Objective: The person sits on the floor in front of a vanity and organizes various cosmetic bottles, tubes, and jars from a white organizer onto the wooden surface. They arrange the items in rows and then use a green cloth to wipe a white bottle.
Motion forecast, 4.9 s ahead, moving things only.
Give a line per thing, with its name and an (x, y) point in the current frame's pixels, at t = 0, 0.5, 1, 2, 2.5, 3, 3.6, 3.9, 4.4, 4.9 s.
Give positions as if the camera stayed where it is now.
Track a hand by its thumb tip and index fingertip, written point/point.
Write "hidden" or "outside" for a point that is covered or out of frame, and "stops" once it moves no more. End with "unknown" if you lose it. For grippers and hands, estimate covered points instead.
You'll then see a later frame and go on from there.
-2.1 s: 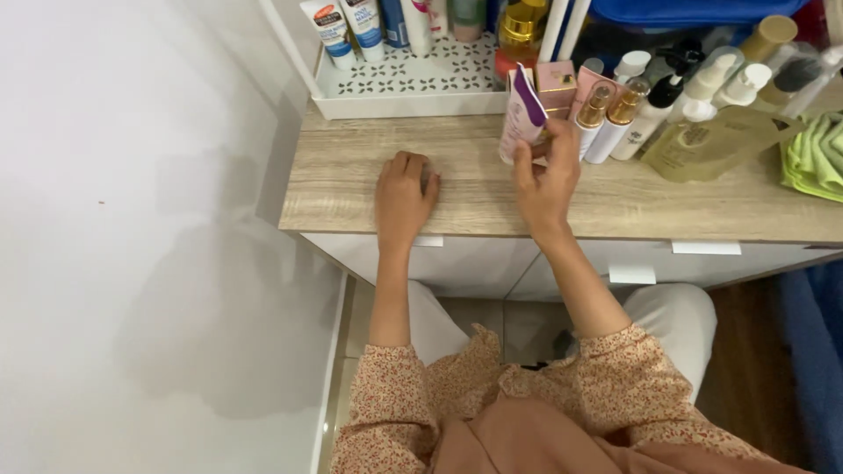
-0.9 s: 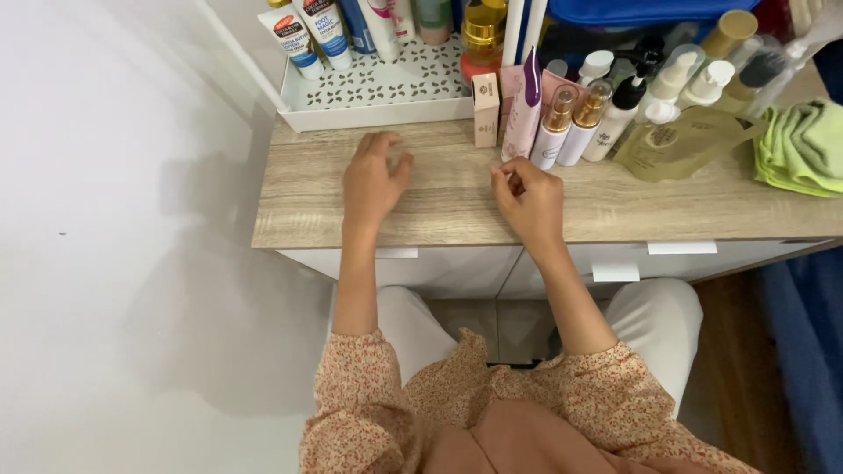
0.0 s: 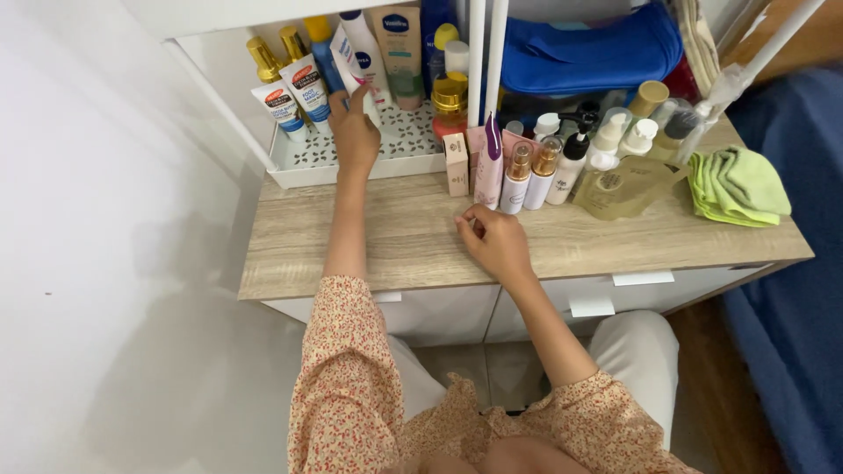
white tube with pink swoosh: (354, 76) (435, 161) (462, 166) stops
larger Palmer's cream tube: (308, 92) (308, 92) (308, 92) (308, 92) (304, 88) (313, 90) (384, 118) (429, 149) stops
left hand: (364, 121)/(365, 85) (439, 203)/(444, 184) (459, 214)/(474, 187) (448, 225)/(464, 198) (332, 120)/(322, 96) (336, 129)/(328, 100) (396, 150)/(401, 134) (430, 181)/(428, 150) (433, 182)/(410, 146) (315, 125)/(295, 101)

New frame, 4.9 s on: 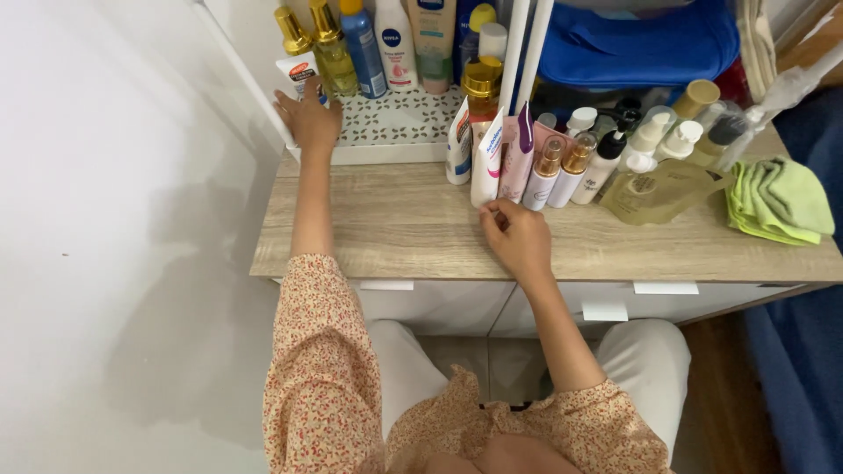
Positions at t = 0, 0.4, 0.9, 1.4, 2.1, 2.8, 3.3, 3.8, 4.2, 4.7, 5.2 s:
smaller Palmer's cream tube: (302, 76) (324, 84) (342, 83) (454, 181) stops
gold jar: (481, 80) (481, 80) (481, 80) (481, 80) (481, 80) (479, 84) (468, 82) (385, 129) (418, 167) (416, 212) (557, 229)
left hand: (336, 104)/(317, 77) (333, 109)/(329, 85) (351, 107)/(354, 86) (451, 209)/(460, 193) (412, 113)/(394, 81) (467, 116)/(466, 84) (468, 107)/(454, 71) (400, 150)/(372, 121) (426, 187)/(402, 158) (427, 232)/(401, 204) (548, 259)/(532, 214)
right hand: (483, 210)/(486, 211) (483, 211)/(486, 211) (481, 212)/(486, 209) (483, 209)/(486, 207) (484, 210)/(489, 210) (483, 211)/(488, 210) (484, 212)/(488, 209) (488, 209)/(491, 206) (487, 209)/(492, 207) (480, 211)/(484, 206) (552, 244)/(571, 214)

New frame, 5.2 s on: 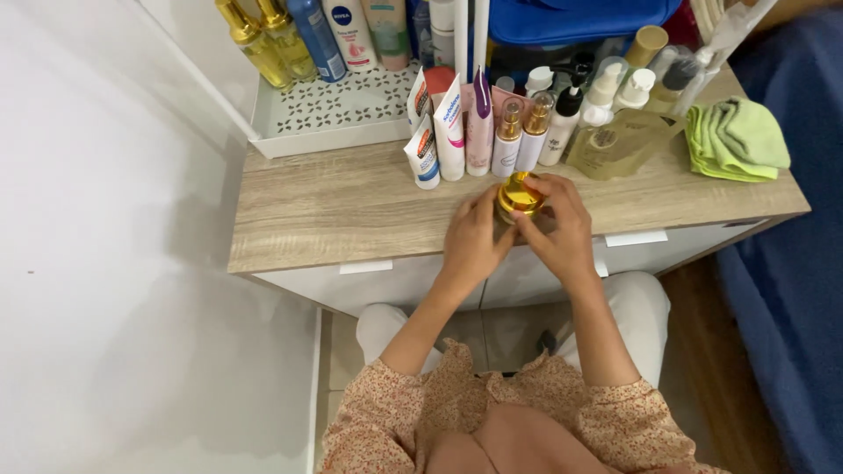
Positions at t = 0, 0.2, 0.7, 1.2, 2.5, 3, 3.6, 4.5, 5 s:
gold jar: (519, 196) (553, 183) (562, 171) stops
clear jar with coral lid: (439, 83) (439, 83) (439, 83) (436, 89) (511, 186) stops
white and green bottle: (444, 33) (444, 33) (444, 33) (444, 33) (444, 33) (444, 33) (446, 46) (301, 110) (465, 165)
left hand: (515, 228)/(495, 185) (514, 236)/(500, 196) (387, 82)/(387, 63) (429, 113)/(428, 80) (518, 211)/(478, 174) (389, 152)/(371, 140) (444, 83)/(432, 53) (343, 135)/(314, 113) (469, 196)/(451, 182)
right hand: (516, 212)/(530, 180) (541, 197)/(561, 166) (541, 194)/(578, 167) (544, 197)/(577, 175) (545, 197)/(573, 166) (547, 196)/(577, 171) stops

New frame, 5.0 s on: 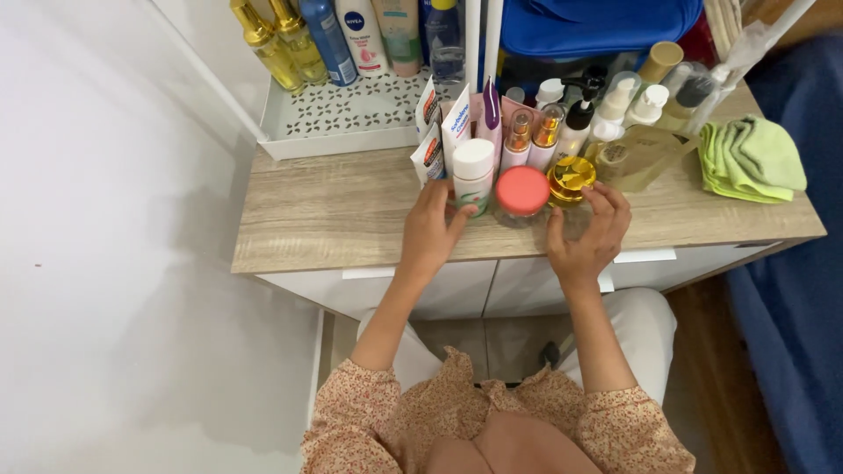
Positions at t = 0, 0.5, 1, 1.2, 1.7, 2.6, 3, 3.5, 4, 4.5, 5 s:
white and green bottle: (473, 176) (476, 165) (473, 155) stops
clear bottle with yellow cap: (445, 43) (445, 43) (445, 43) (445, 43) (437, 44) (446, 201) (469, 195) stops
oil bottle with gold cap: (267, 47) (267, 47) (267, 47) (267, 47) (267, 47) (267, 47) (267, 47) (267, 47) (255, 44) (268, 49) (303, 66)
left hand: (476, 206)/(458, 191) (478, 198)/(460, 200) (402, 78)/(385, 62) (438, 93)/(412, 62) (439, 68)/(419, 48) (447, 220)/(432, 195) (469, 220)/(444, 190) (382, 132)/(351, 108) (306, 75)/(250, 48) (288, 63)/(252, 59) (334, 76)/(291, 62)
right hand: (559, 208)/(587, 188) (558, 211)/(584, 191) (560, 212)/(582, 196) (558, 214)/(580, 197) (558, 213)/(579, 199) (560, 214)/(580, 199) (557, 215)/(577, 200) (558, 216)/(575, 204) (555, 215)/(570, 204) (559, 219)/(572, 207) (556, 225)/(569, 213)

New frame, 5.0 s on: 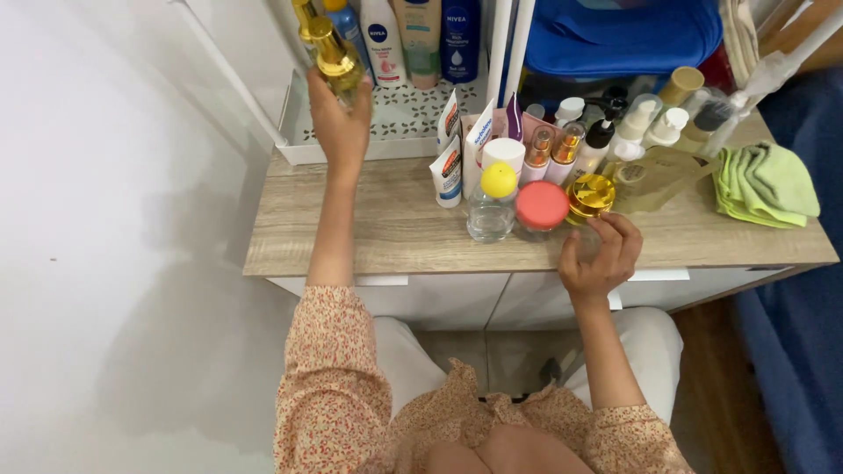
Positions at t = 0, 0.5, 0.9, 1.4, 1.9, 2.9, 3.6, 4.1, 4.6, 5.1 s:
oil bottle with gold cap: (339, 65) (412, 204) (448, 184) stops
oil bottle with gold cap: (310, 24) (310, 24) (310, 24) (310, 24) (320, 36) (364, 142) (412, 133) (412, 116) stops
blue spray can with yellow cap: (348, 26) (348, 26) (348, 26) (348, 26) (348, 26) (348, 26) (348, 26) (346, 34) (337, 36) (378, 163)
left hand: (367, 76)/(327, 60) (437, 225)/(405, 192) (467, 215)/(430, 177) (440, 207)/(395, 162) (329, 57)/(283, 24) (385, 159)/(362, 137) (421, 152)/(401, 119) (357, 55)/(315, 38) (350, 50)/(314, 28) (394, 185)/(365, 157)
right hand: (579, 231)/(593, 220) (576, 230)/(592, 219) (579, 230)/(592, 220) (576, 230)/(590, 219) (576, 229)/(588, 218) (572, 230)/(581, 218) (572, 234)/(582, 223) (577, 236)/(586, 227) (571, 239)/(581, 232) (570, 237)/(579, 227)

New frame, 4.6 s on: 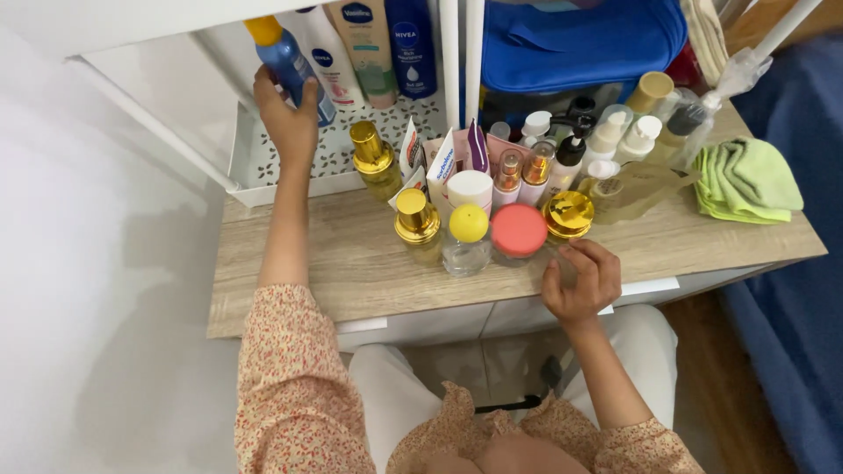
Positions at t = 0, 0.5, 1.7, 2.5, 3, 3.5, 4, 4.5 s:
blue spray can with yellow cap: (291, 70) (347, 207) (368, 190) stops
white Nivea lotion bottle: (331, 61) (331, 61) (335, 57) (361, 237) (372, 240) stops
beige and green Vaseline tube: (367, 51) (367, 51) (367, 51) (367, 51) (367, 51) (367, 51) (354, 70) (239, 365)
left hand: (309, 79)/(267, 61) (369, 220)/(335, 193) (344, 67)/(301, 47) (373, 250)/(344, 235) (381, 261)/(339, 235) (358, 91)/(328, 72) (353, 85)/(343, 79) (282, 314)/(252, 287)
right hand: (558, 256)/(567, 249) (557, 253)/(565, 244) (558, 256)/(562, 251) (497, 290)/(507, 288) (478, 297)/(480, 299) (479, 293)/(479, 296) (477, 292)/(477, 296) (471, 301)/(481, 293)

